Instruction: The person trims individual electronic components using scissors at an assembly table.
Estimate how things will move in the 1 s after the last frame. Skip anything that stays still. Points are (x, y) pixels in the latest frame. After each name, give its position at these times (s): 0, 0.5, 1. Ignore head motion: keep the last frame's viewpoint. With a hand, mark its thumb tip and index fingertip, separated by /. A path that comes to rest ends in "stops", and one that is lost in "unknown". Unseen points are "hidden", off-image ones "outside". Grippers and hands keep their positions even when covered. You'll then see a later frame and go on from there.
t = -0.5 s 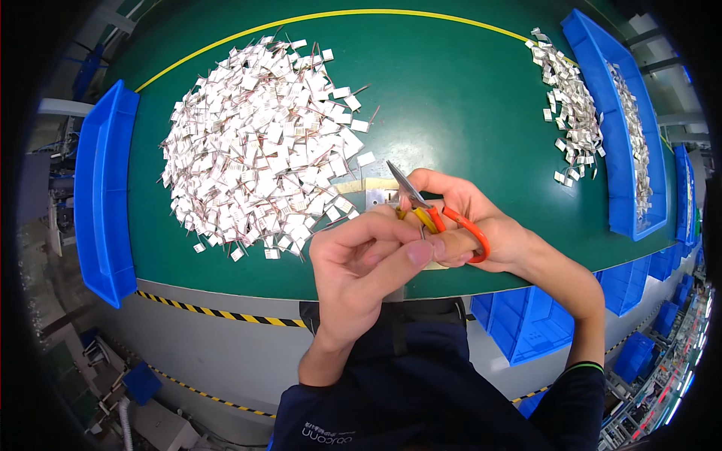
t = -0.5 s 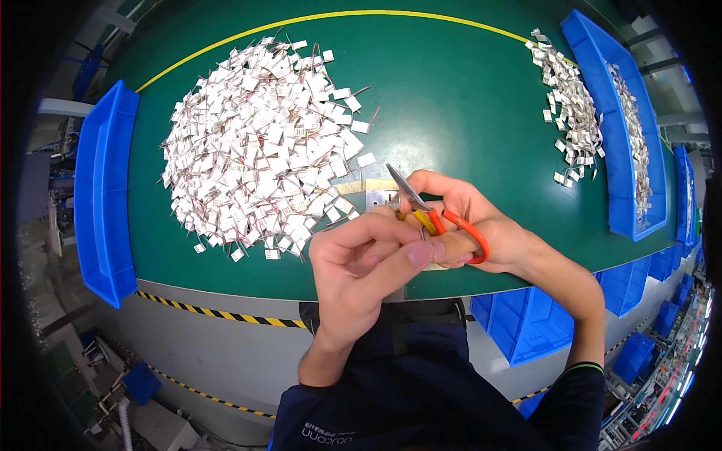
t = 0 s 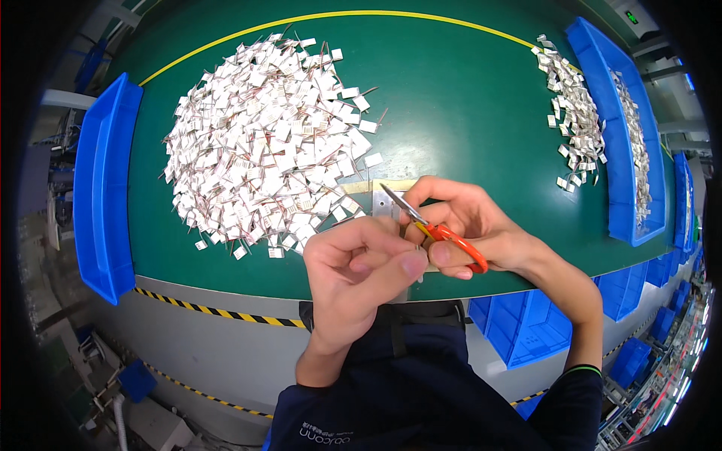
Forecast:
orange and yellow handled scissors: (432, 229) (468, 253) (462, 265)
left hand: (417, 255)/(413, 256) (409, 264)/(394, 270) (409, 266)/(393, 271)
right hand: (435, 262)/(407, 218) (468, 265)/(443, 244) (464, 275)/(443, 256)

